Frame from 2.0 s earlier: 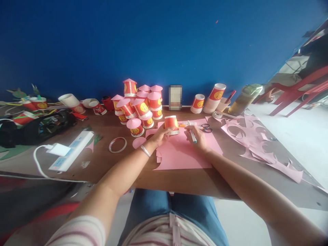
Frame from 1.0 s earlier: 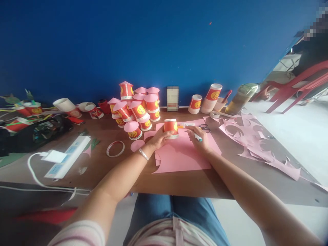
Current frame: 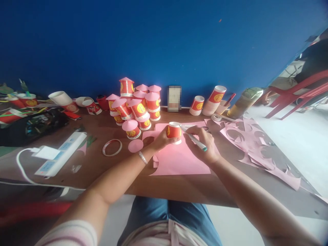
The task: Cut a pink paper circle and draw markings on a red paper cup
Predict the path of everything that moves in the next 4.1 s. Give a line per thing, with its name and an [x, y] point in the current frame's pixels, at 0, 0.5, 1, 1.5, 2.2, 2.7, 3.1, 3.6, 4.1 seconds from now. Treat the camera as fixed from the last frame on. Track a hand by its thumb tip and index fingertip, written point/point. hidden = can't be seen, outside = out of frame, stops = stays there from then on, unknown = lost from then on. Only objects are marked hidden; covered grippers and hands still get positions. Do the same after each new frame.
white pen-like tool with teal end: [195, 141] [183, 144] [181, 143] [189, 142] [192, 141] [192, 145] [187, 148] stops
right hand: [186, 134]/[186, 135] [178, 140]/[174, 139] [177, 139]/[174, 140] [184, 137]/[181, 138] [186, 135]/[184, 138] [185, 139]/[183, 142] [179, 144]/[176, 143] [180, 141]/[178, 142] [182, 142]/[175, 138]

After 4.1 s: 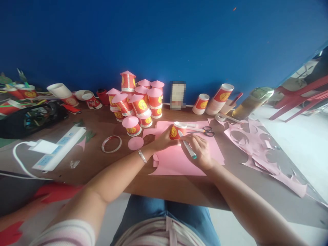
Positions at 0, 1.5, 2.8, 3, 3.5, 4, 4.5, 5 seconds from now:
left hand: [185, 142]/[182, 130] [182, 137]/[178, 132] [179, 138]/[178, 132] stops
right hand: [184, 142]/[177, 138] [184, 140]/[181, 142] [186, 140]/[183, 140] [186, 140]/[182, 140] [188, 138]/[184, 138] [188, 138]/[184, 138] [188, 138]/[183, 137] [184, 142]/[178, 142]

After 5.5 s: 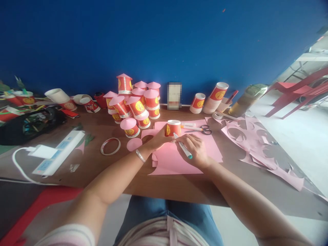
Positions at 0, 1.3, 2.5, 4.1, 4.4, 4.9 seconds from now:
right hand: [179, 142]/[175, 143] [180, 140]/[177, 141] [184, 138]/[180, 137] [183, 138]/[179, 139] [180, 140]/[177, 140] [181, 140]/[177, 140]

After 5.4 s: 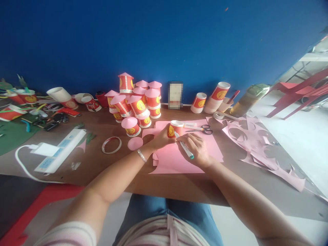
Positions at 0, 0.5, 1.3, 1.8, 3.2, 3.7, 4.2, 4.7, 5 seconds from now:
white pen-like tool with teal end: [185, 147] [185, 149] [185, 147] [186, 148] [185, 147] [189, 143] [188, 147] [193, 143] [192, 142]
left hand: [183, 140]/[180, 128] [182, 138]/[179, 128] [182, 138]/[179, 128] [181, 137]/[178, 128] [178, 138]/[177, 132] stops
right hand: [180, 141]/[176, 142] [180, 142]/[175, 143] [180, 142]/[176, 142] [181, 142]/[176, 142] [180, 140]/[177, 141] [185, 138]/[180, 138] [182, 140]/[178, 141] [185, 135]/[182, 137] [185, 135]/[182, 136]

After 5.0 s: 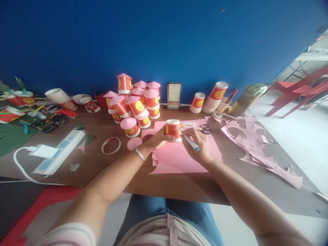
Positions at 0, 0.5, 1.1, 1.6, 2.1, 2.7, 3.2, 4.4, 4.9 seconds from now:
white pen-like tool with teal end: [191, 142] [190, 142] [188, 144] [189, 144] [187, 145] [188, 146] [188, 146] [187, 147] [186, 147]
right hand: [184, 135]/[181, 136] [185, 136]/[181, 138] [183, 137]/[179, 138] [183, 138]/[181, 141] [182, 139]/[177, 139] [182, 139]/[180, 141] [182, 139]/[180, 142] [181, 140]/[179, 143] [181, 140]/[176, 142]

